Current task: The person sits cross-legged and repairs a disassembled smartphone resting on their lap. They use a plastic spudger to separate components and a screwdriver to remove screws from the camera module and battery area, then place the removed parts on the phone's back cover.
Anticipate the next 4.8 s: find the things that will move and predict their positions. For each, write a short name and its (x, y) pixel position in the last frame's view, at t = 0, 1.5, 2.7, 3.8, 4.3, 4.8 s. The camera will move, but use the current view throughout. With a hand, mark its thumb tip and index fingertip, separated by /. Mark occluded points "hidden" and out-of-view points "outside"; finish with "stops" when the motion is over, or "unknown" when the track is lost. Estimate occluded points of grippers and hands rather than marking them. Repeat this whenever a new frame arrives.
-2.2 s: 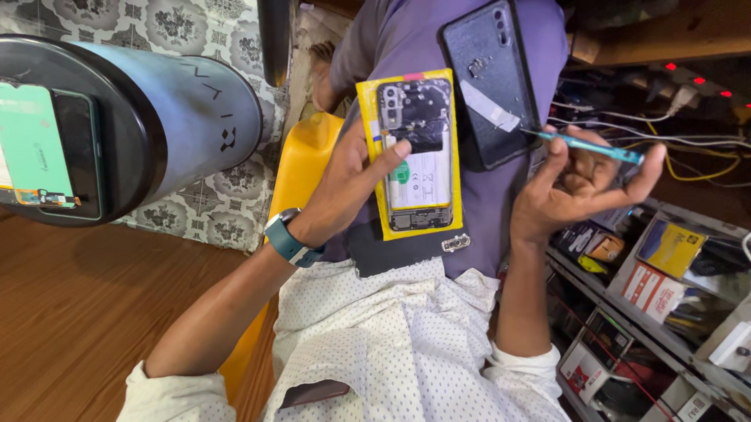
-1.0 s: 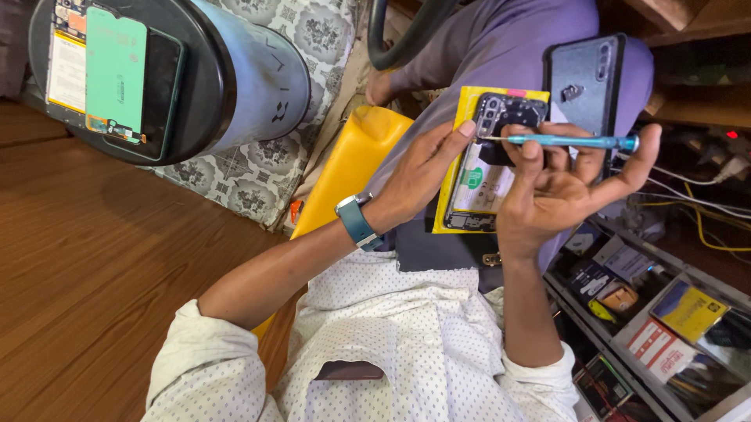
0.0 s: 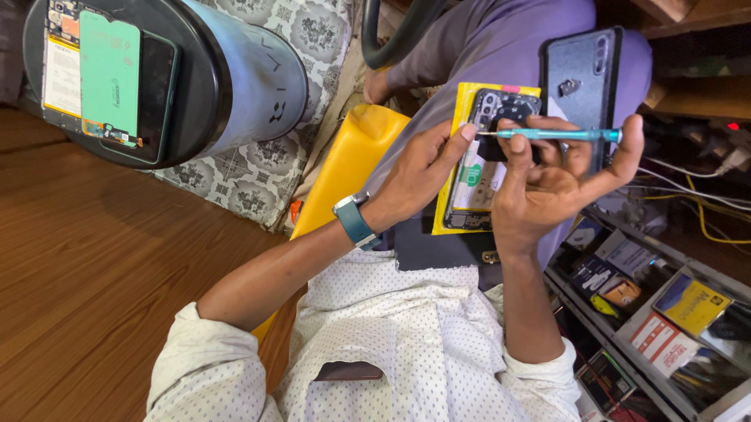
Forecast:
teal precision screwdriver: (552, 135) (547, 143) (498, 120) (490, 122) hidden hidden
left hand: (470, 132)/(473, 145) (467, 128)/(483, 142) (463, 122)/(485, 138) (463, 127)/(482, 134) stops
right hand: (525, 132)/(635, 132) (517, 140)/(620, 149) (474, 125)/(529, 97) (466, 131)/(518, 90) (473, 132)/(506, 91) (475, 129)/(495, 109)

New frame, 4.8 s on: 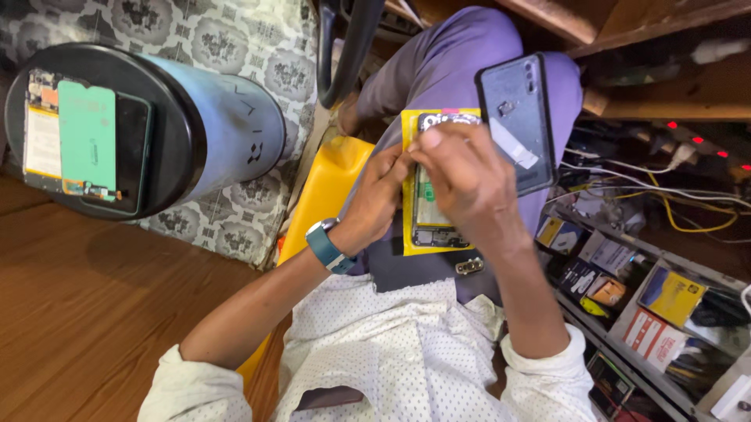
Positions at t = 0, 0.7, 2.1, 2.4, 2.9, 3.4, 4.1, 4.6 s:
opened smartphone on yellow packet: (437, 183) (428, 157) stops
teal precision screwdriver: hidden outside (611, 164) (514, 136) (524, 61) (481, 214) stops
blue plastic phone frame: hidden hidden (526, 99) (450, 204) (435, 157) stops
left hand: (413, 148)/(435, 148) (419, 148)/(422, 128) (393, 125)/(419, 121) (391, 128)/(420, 126) (408, 148)/(422, 134) (415, 159)/(421, 137) (394, 138)/(418, 138) (388, 132)/(417, 134)
right hand: (421, 150)/(428, 131) (744, 94)/outside (595, 174)/(576, 170) (495, 149)/(503, 156) (500, 79)/(495, 79) (460, 205)/(476, 198) (462, 196)/(473, 189) (464, 199)/(472, 189)

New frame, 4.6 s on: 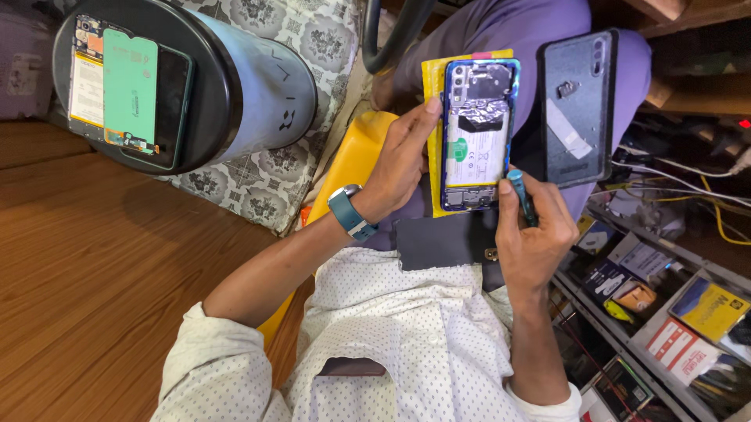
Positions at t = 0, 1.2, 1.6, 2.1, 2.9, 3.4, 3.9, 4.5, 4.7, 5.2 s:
opened smartphone on yellow packet: (476, 135) (462, 113) (462, 113) (463, 115) (468, 111) (474, 112) (465, 120) (481, 137) (481, 137) (477, 127)
teal precision screwdriver: (522, 197) (531, 187) (529, 187) (528, 186) (526, 185) (533, 187) (579, 186) (677, 161) (688, 161) (586, 203)
blue plastic phone frame: (479, 135) (464, 113) (463, 113) (464, 115) (469, 111) (474, 112) (465, 120) (481, 137) (481, 137) (477, 127)
left hand: (435, 103)/(464, 108) (428, 95)/(447, 85) (432, 99)/(447, 91) (433, 101)/(449, 87) (437, 97)/(454, 90) (466, 135)/(461, 89) (464, 137)/(452, 99) (479, 154)/(473, 126) (478, 152)/(472, 124) (477, 145)/(466, 121)
right hand: (507, 182)/(518, 172) (507, 189)/(514, 170) (501, 188)/(514, 167) (499, 191)/(515, 167) (499, 184)/(513, 164) (506, 184)/(521, 166) (558, 188)/(577, 172) (658, 152)/outside (665, 147)/outside (556, 190)/(675, 223)

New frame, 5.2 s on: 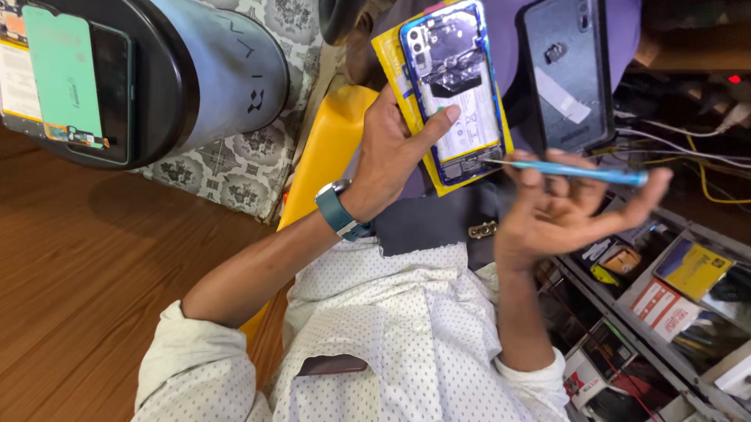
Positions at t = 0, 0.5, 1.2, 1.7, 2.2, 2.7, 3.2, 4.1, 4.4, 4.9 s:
teal precision screwdriver: (569, 171) (554, 178) (549, 176) (555, 176) (556, 162) (556, 165) (600, 168) (698, 144) (677, 131) (695, 144)
right hand: (539, 159)/(662, 189) (517, 167)/(629, 195) (514, 165)/(622, 191) (521, 164)/(631, 193) (520, 158)/(634, 171) (488, 156)/(508, 142) (542, 158)/(640, 161) (662, 129)/outside (647, 119)/outside (663, 128)/outside

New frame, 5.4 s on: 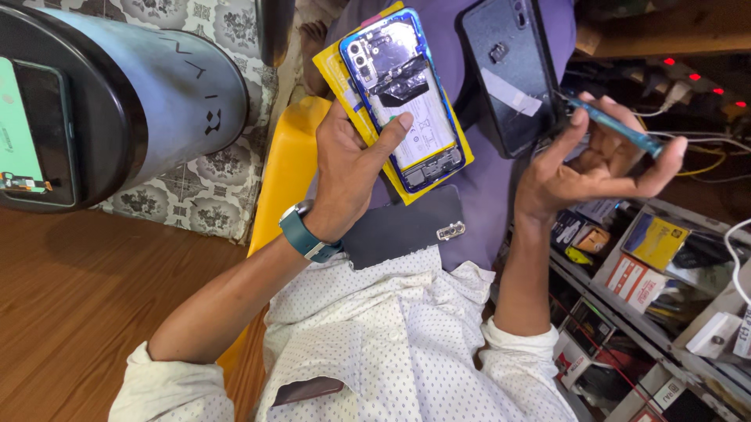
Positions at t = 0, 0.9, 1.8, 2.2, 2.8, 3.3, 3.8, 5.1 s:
opened smartphone on yellow packet: (402, 101) (400, 96) (389, 81) (385, 86) (386, 87) (393, 86) (395, 84) (387, 68)
teal precision screwdriver: (613, 124) (515, 178) (490, 159) (484, 170) (489, 164) (490, 162) (460, 147) (466, 135)
blue plastic phone frame: (402, 101) (400, 96) (389, 81) (385, 86) (386, 87) (393, 86) (395, 84) (387, 68)
left hand: (406, 119)/(390, 97) (398, 109)/(383, 85) (424, 137)/(366, 73) (421, 138)/(352, 68) (420, 137)/(360, 69) (417, 136)/(359, 69) (418, 128)/(361, 65) (418, 126)/(359, 58)
right hand: (588, 115)/(680, 150) (485, 169)/(585, 194) (467, 150)/(553, 172) (461, 158)/(546, 189) (464, 155)/(551, 176) (462, 153)/(546, 176) (445, 135)/(500, 142) (444, 130)/(510, 135)

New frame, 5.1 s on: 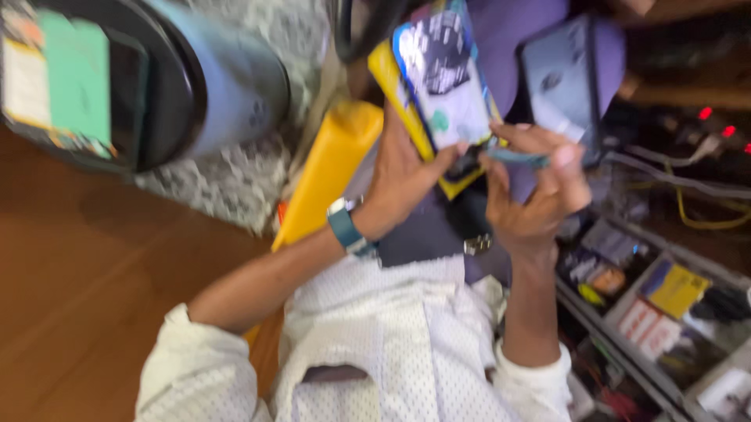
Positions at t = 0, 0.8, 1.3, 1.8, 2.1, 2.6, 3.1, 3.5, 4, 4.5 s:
opened smartphone on yellow packet: (442, 88) (458, 91) (443, 104) stops
teal precision screwdriver: (516, 158) (517, 155) (517, 183) (546, 178) (538, 177) (551, 184) stops
blue plastic phone frame: (442, 88) (458, 91) (443, 104) stops
left hand: (464, 145)/(418, 77) (484, 132)/(451, 40) (462, 153)/(428, 90) (460, 153)/(425, 96) (458, 152)/(423, 100) (459, 152)/(424, 97) stops
right hand: (492, 152)/(565, 162) (492, 139)/(564, 143) (487, 171)/(561, 193) (520, 173)/(605, 192) (510, 171)/(597, 188) (526, 171)/(617, 201) (525, 169)/(617, 195) (533, 167)/(630, 195) (528, 168)/(627, 191) (525, 166)/(625, 190)

